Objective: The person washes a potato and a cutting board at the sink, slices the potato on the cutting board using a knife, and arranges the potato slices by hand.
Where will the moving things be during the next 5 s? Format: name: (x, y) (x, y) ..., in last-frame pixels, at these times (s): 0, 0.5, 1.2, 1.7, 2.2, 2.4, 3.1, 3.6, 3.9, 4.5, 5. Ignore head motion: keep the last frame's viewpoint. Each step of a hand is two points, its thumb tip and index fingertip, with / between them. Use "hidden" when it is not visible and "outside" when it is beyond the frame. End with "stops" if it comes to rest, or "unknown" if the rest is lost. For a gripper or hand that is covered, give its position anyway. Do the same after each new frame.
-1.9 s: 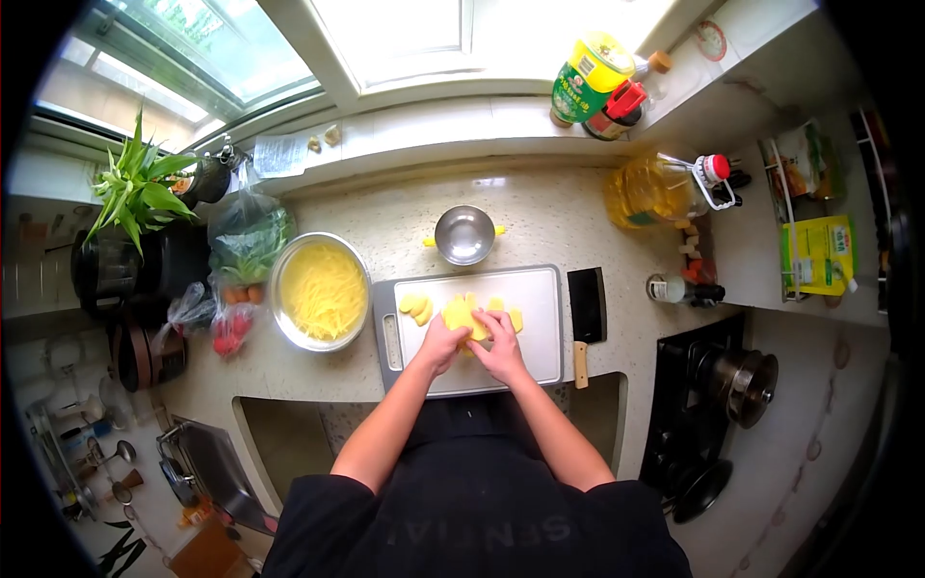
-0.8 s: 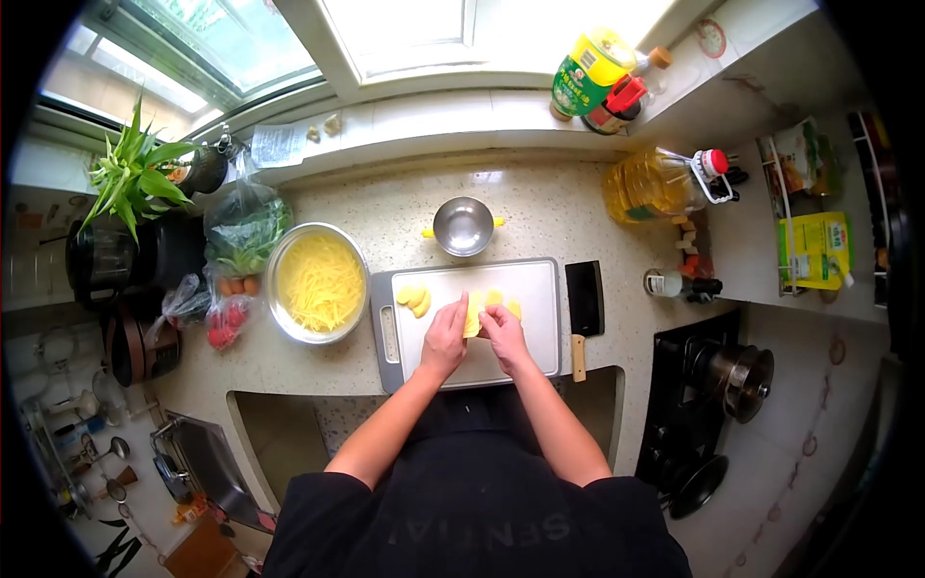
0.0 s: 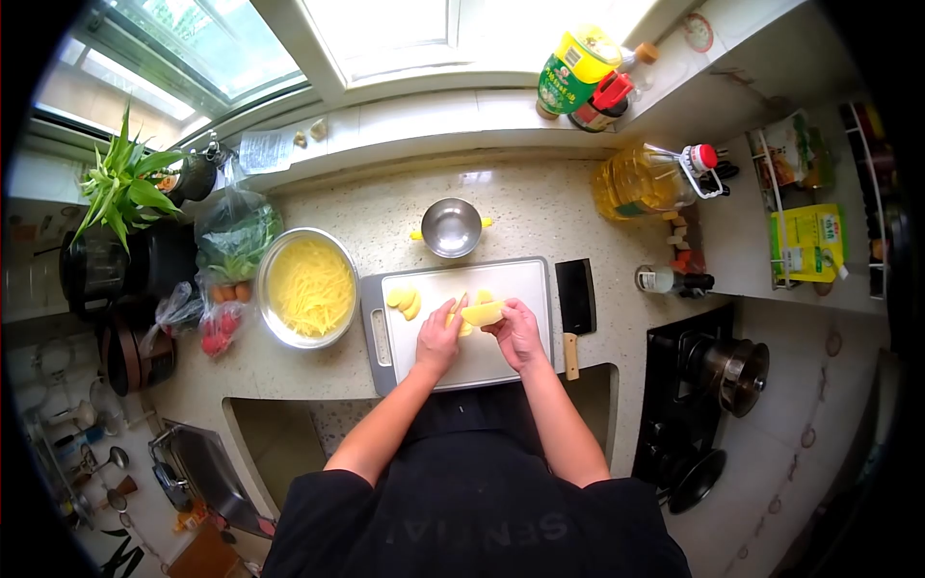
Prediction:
stack of potato slices: (480, 314) (474, 323) (464, 316) (461, 317) (457, 326) (452, 327) (458, 321) (458, 321) (458, 321) (466, 317) (468, 318)
tiny potato scrap: hidden hidden hidden hidden hidden hidden hidden (458, 339) (404, 342) stops
left hand: (451, 330)/(464, 302) (472, 323)/(474, 319) (464, 329)/(463, 327) (458, 334)/(458, 331) (449, 332)/(454, 330) (445, 333)/(450, 331) (399, 299)/(395, 292) (454, 346)/(453, 341) (404, 345)/(400, 341) (459, 321)/(447, 304) (466, 328)/(455, 314)
right hand: (503, 305)/(498, 306) (486, 316)/(486, 315) (473, 328)/(474, 325) (469, 326)/(470, 326) (459, 325)/(457, 325) (453, 328)/(451, 328) (471, 332)/(470, 333) (462, 341)/(461, 340) (471, 345)/(470, 340) (478, 336)/(477, 339) (468, 333)/(473, 328)

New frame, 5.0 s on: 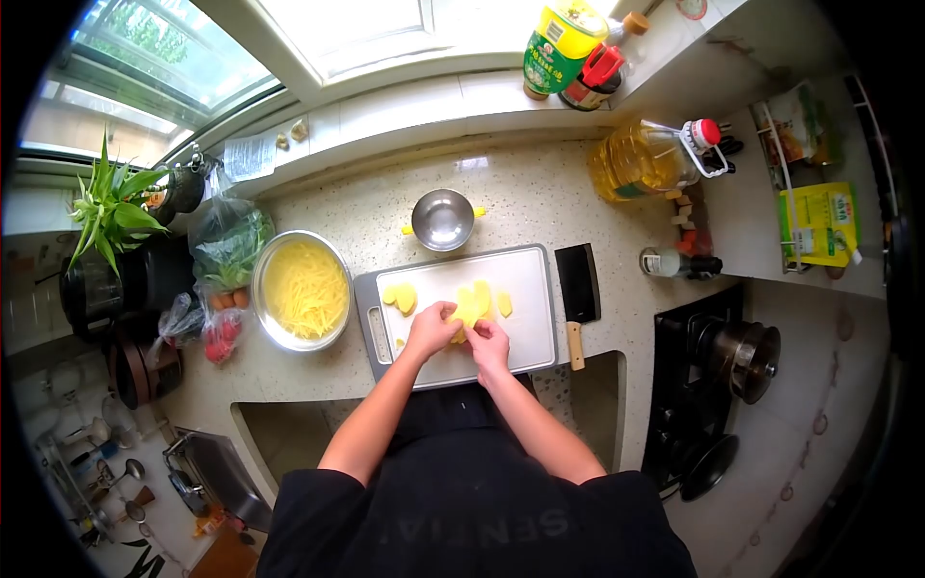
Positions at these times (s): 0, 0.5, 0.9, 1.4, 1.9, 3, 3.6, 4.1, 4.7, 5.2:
stack of potato slices: (465, 312) (447, 323) (446, 340) (465, 320) (463, 320) (475, 301) (462, 308) (437, 319) (399, 337) (435, 334)
left hand: (464, 323)/(453, 308) (447, 312)/(457, 306) (436, 305)/(462, 312) (440, 318)/(439, 318) (452, 333)/(449, 326) (471, 311)/(460, 297) (466, 297)/(471, 294) (430, 309)/(440, 302) (396, 324)/(400, 303) (436, 327)/(435, 305)
right hand: (466, 327)/(471, 322) (458, 348)/(475, 308) (445, 362)/(441, 308) (465, 341)/(481, 326) (457, 337)/(465, 339) (484, 310)/(492, 307) (476, 313)/(475, 309) (462, 316)/(455, 308) (472, 335)/(471, 319) (476, 339)/(483, 327)

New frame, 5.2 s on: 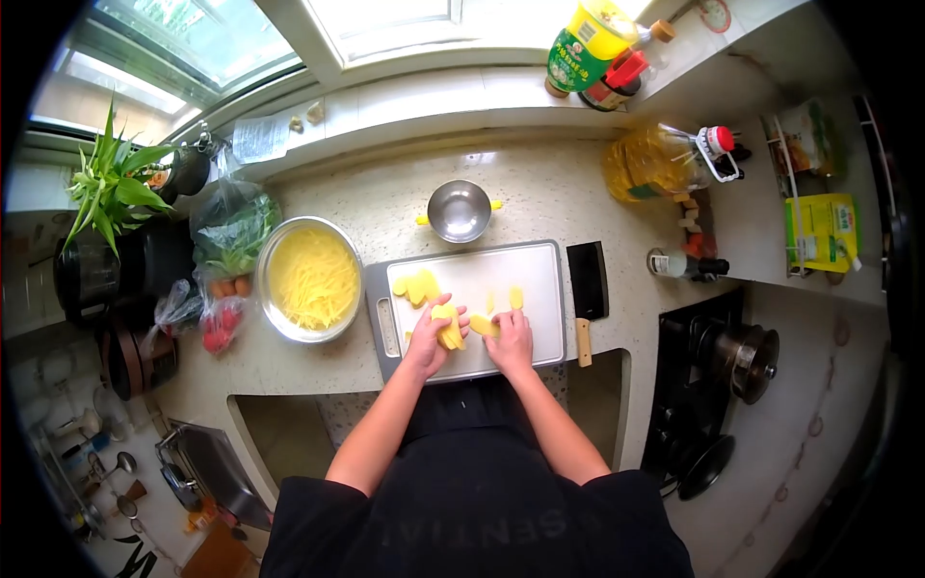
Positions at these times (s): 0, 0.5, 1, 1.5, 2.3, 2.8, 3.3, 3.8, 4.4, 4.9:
stack of potato slices: (448, 327) (433, 321) (408, 323) (415, 326) (449, 326) (465, 327) (461, 324) (397, 355) (388, 361) (372, 383)
small oval potato slice: (516, 298) (516, 298) (516, 298) (516, 298) (516, 298) (516, 298) (516, 298) (453, 301) (413, 295) (413, 295)
thin potato slice: (483, 325) (456, 320) (426, 290) (424, 280) (424, 280) (424, 280) (424, 280) (424, 280) hidden hidden
thin potato slice: hidden hidden (494, 328) (474, 325) (483, 329) hidden hidden hidden hidden hidden
left hand: (450, 319)/(448, 298) (446, 323)/(439, 293) (414, 323)/(407, 297) (412, 323)/(411, 295) (445, 313)/(450, 294) (465, 314)/(466, 295) (467, 317)/(463, 296) (401, 343)/(391, 334) (383, 353)/(382, 335) (364, 382)/(358, 357)
right hand: (488, 333)/(496, 321) (449, 332)/(457, 317) (435, 306)/(437, 308) (483, 331)/(488, 317) (489, 332)/(498, 327) (523, 308)/(529, 307) (487, 326)/(498, 310) (448, 312)/(460, 291) (419, 341)/(415, 330) (413, 347)/(415, 343)

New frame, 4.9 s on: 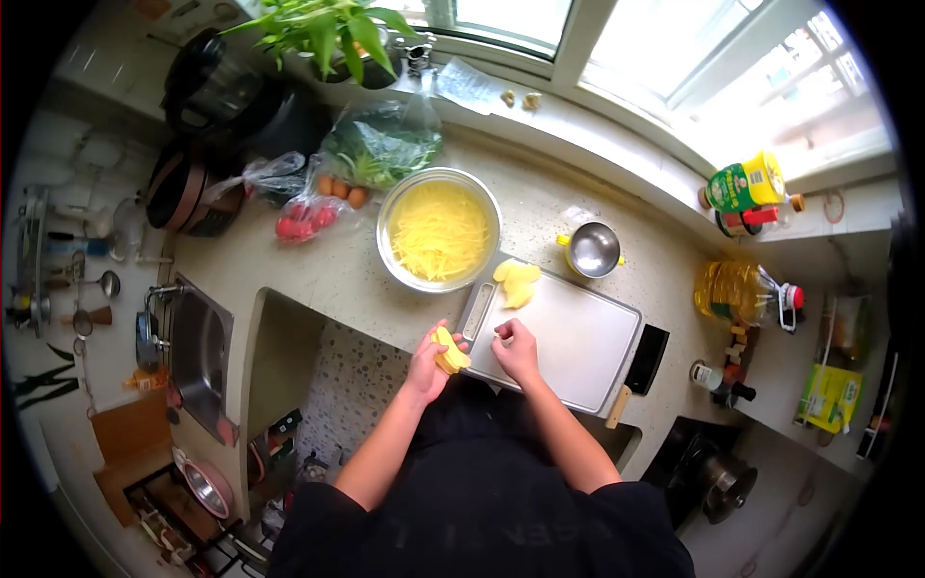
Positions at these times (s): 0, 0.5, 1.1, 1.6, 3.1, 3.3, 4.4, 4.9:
stack of potato slices: (449, 351) (435, 391) (342, 481) (347, 547) (454, 465) (508, 453) (563, 382) (564, 382)
tiny potato scrap: (499, 335) (476, 362) (362, 441) hidden hidden hidden hidden hidden
left hand: (445, 346)/(446, 322) (432, 392)/(417, 364) (330, 480)/(322, 461) (340, 550)/(337, 542) (460, 471)/(441, 428) (513, 463)/(499, 417) (572, 388)/(573, 341) (575, 388)/(575, 340)
right hand: (498, 339)/(503, 336) (472, 366)/(481, 361) (359, 447)/(359, 442) (336, 512)/(338, 509) (464, 487)/(456, 440) (518, 469)/(522, 426) (553, 411)/(582, 356) (549, 399)/(581, 356)

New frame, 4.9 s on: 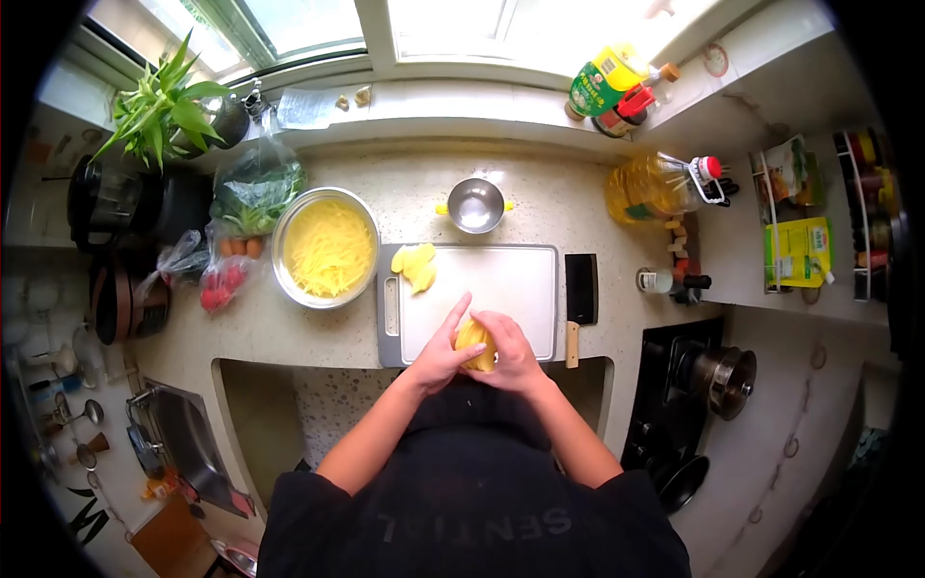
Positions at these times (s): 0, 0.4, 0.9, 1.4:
stack of potato slices: (474, 344) (482, 332) (485, 306) (489, 305)
left hand: (486, 346)/(475, 300) (491, 332)/(484, 300) (489, 311)/(487, 292) (490, 309)/(478, 285)
right hand: (468, 365)/(475, 314) (480, 354)/(491, 300) (492, 313)/(489, 310) (495, 316)/(503, 319)

